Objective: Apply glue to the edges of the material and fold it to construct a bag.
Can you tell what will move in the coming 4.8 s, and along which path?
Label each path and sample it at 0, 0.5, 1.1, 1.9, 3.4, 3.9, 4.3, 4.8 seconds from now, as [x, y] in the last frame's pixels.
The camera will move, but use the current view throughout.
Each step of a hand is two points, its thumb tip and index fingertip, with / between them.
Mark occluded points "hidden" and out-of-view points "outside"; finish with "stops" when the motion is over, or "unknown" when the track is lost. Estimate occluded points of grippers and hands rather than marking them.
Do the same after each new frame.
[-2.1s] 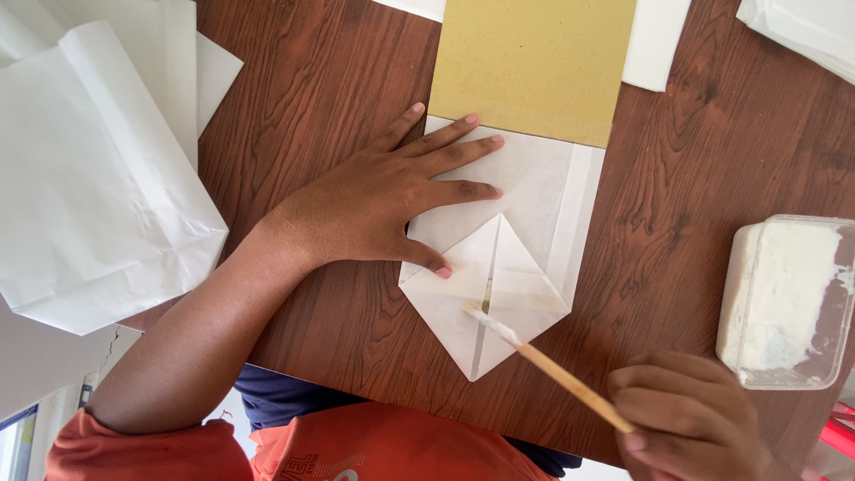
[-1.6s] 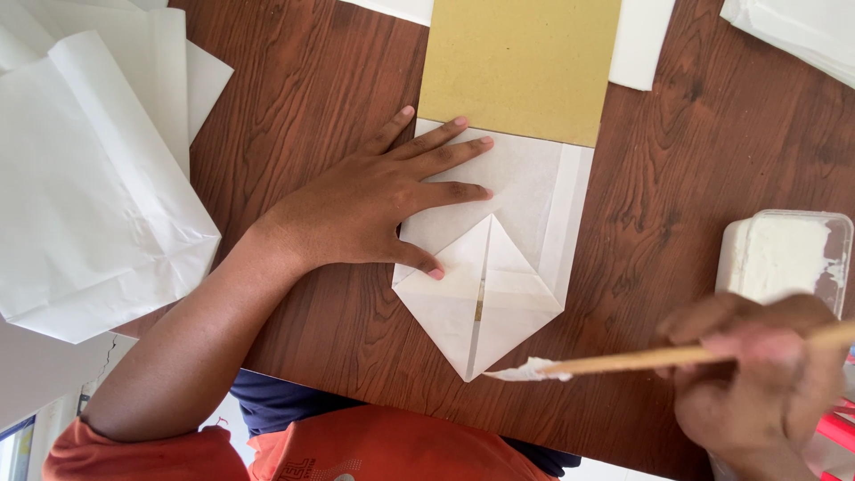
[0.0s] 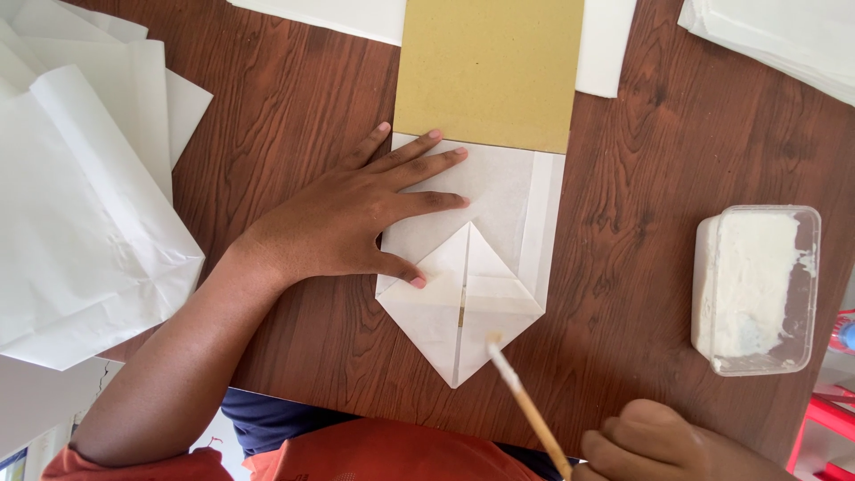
wooden glue brush: [537, 422] [656, 384] [672, 394] [695, 406] [846, 238] [842, 227] stops
left hand: [426, 283]/[465, 204] [424, 281]/[464, 202] [423, 281]/[465, 201] [428, 280]/[465, 192] [423, 273]/[464, 212] [421, 270]/[432, 249] [417, 269]/[425, 253] [421, 266]/[420, 262]
right hand: [577, 459]/outside [681, 388]/[678, 389] [741, 436]/[684, 404] [688, 421]/[691, 400] outside outside [589, 259]/[589, 246] [509, 286]/[499, 269]

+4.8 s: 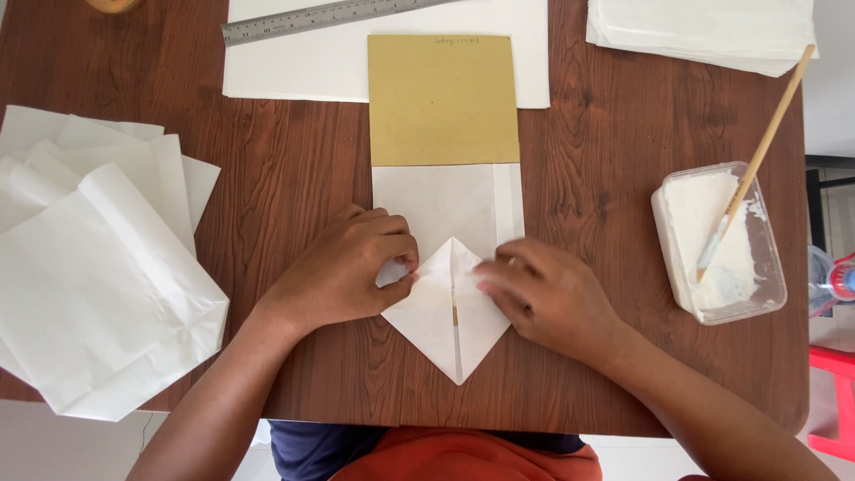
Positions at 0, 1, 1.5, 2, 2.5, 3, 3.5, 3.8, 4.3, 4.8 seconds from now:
left hand: [410, 278]/[409, 275] [451, 255]/[449, 249] [417, 284]/[431, 263] [411, 281]/[422, 277] [421, 278]/[420, 279] [418, 281]/[420, 279] [414, 288]/[415, 291] stops
right hand: [490, 281]/[477, 267] [474, 304]/[444, 302] [474, 307]/[446, 303] [475, 308]/[445, 302] [477, 291]/[489, 265] [479, 292]/[485, 273] [486, 284]/[483, 277] [484, 286]/[479, 275] [455, 299]/[453, 290] [463, 295]/[455, 296]

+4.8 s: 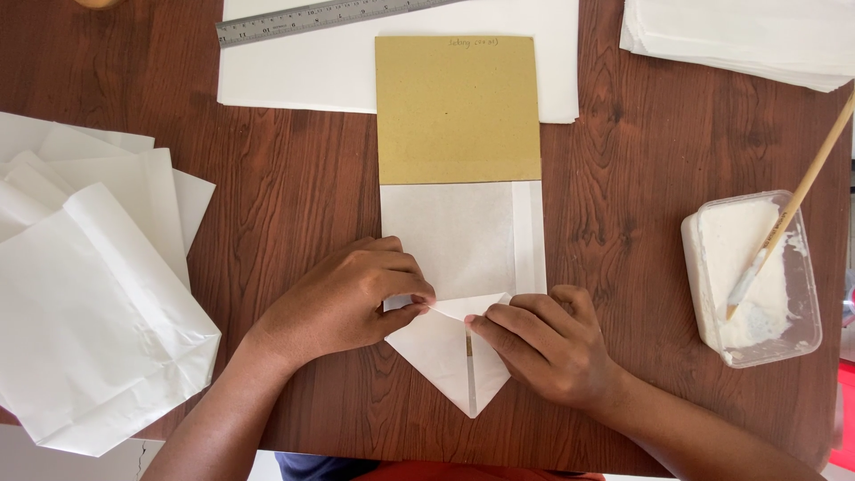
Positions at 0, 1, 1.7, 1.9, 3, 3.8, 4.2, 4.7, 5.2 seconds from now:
left hand: [429, 307]/[432, 307] [426, 305]/[430, 306] [460, 296]/[454, 297] [457, 284]/[451, 286] [483, 269]/[467, 269] [486, 275]/[472, 275] [492, 296]/[482, 291] [425, 307]/[421, 309] [422, 317]/[422, 315]
right hand: [483, 317]/[475, 319] [465, 309]/[470, 311] [491, 298]/[490, 293] [479, 313]/[482, 307] [481, 337]/[466, 329] [503, 321]/[520, 298] [508, 318]/[505, 302] [508, 312]/[505, 306] [510, 315]/[501, 308]

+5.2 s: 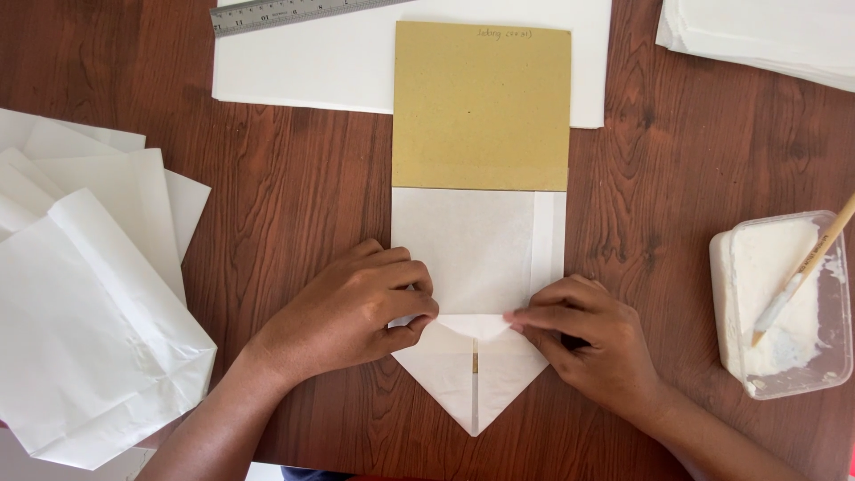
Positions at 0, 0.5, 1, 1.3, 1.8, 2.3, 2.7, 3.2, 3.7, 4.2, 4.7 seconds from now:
left hand: [426, 320]/[427, 318] [429, 322]/[436, 326] [428, 321]/[438, 323] [431, 320]/[438, 321] [414, 323]/[436, 330] [463, 338]/[451, 353] [472, 337]/[465, 351] [491, 366]/[450, 362] [498, 347]/[466, 342] [483, 348]/[452, 341] [491, 337]/[476, 322]
right hand: [519, 320]/[510, 313] [521, 332]/[497, 331] [496, 344]/[489, 354] [499, 348]/[487, 357] [491, 355]/[491, 366] [510, 364]/[497, 364] [509, 355]/[501, 356] [501, 337]/[504, 322] [491, 356]/[497, 307] [513, 329]/[505, 302] [533, 312]/[519, 294]

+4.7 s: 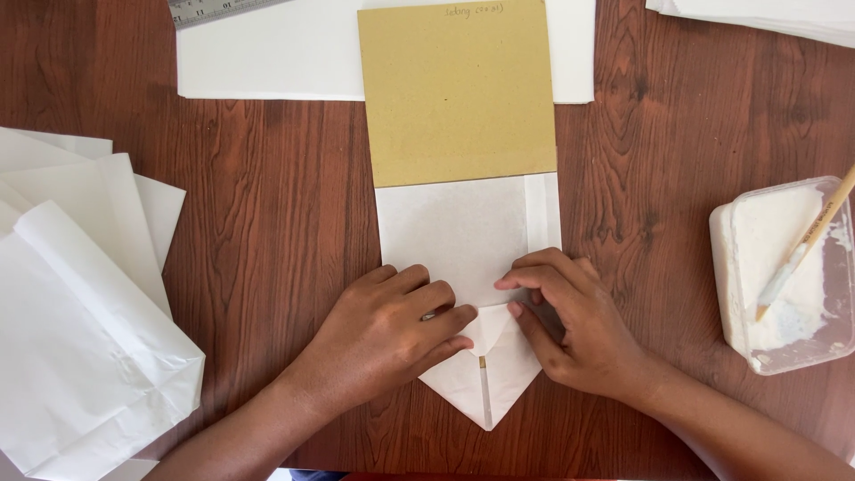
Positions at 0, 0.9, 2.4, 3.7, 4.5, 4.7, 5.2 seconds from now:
white paper bag with yellow cardboard insert: [472, 249] [479, 250] [481, 355] [483, 314] [484, 324] stops
left hand: [472, 334]/[457, 319] [468, 334]/[451, 320] [446, 479]/[438, 476] [435, 456]/[429, 463] [447, 453]/[438, 464] [451, 457]/[433, 471] [460, 461]/[449, 473]
right hand: [516, 305]/[500, 288] [484, 333]/[506, 273] [520, 471]/[521, 462] [507, 447]/[500, 452] [504, 459]/[504, 459] [501, 462]/[505, 459] [499, 465]/[506, 460]

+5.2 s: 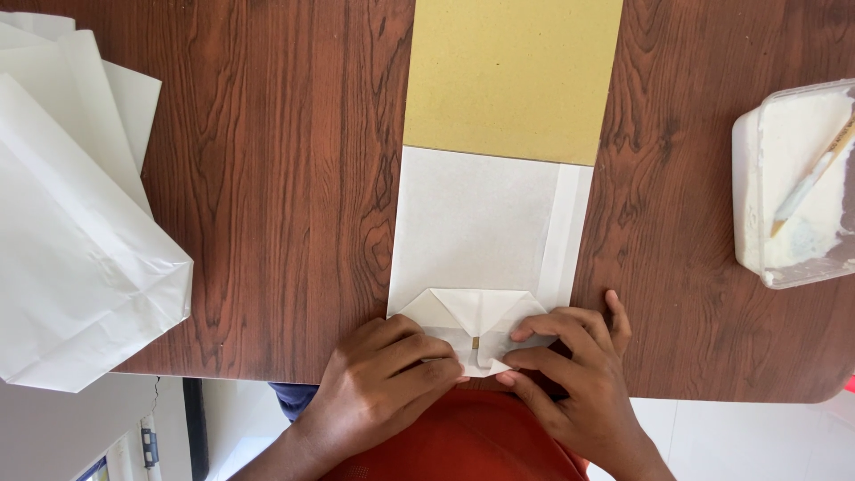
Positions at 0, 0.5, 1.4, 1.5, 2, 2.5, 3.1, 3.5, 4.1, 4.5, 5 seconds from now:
white paper bag with yellow cardboard insert: [486, 235] [486, 235] [494, 229] [496, 227] [496, 223] [491, 224] [493, 221] [495, 220] [489, 213] stops
left hand: [465, 359]/[454, 369] [469, 367]/[451, 369] [457, 334]/[447, 346] [458, 335]/[448, 346] [472, 343]/[450, 334] [473, 328]/[455, 333] [466, 306]/[461, 320] [478, 313]/[465, 321] [474, 300]/[468, 296] [483, 306]/[471, 286] [478, 311]/[464, 288]
right hand: [501, 371]/[508, 368] [502, 374]/[504, 377] [490, 354]/[508, 332] [493, 352]/[512, 337] [494, 347]/[502, 345] [492, 342]/[497, 339] [498, 323]/[506, 326] [496, 320]/[505, 323] [490, 312]/[538, 316] [514, 342]/[554, 296] [511, 333]/[547, 283]

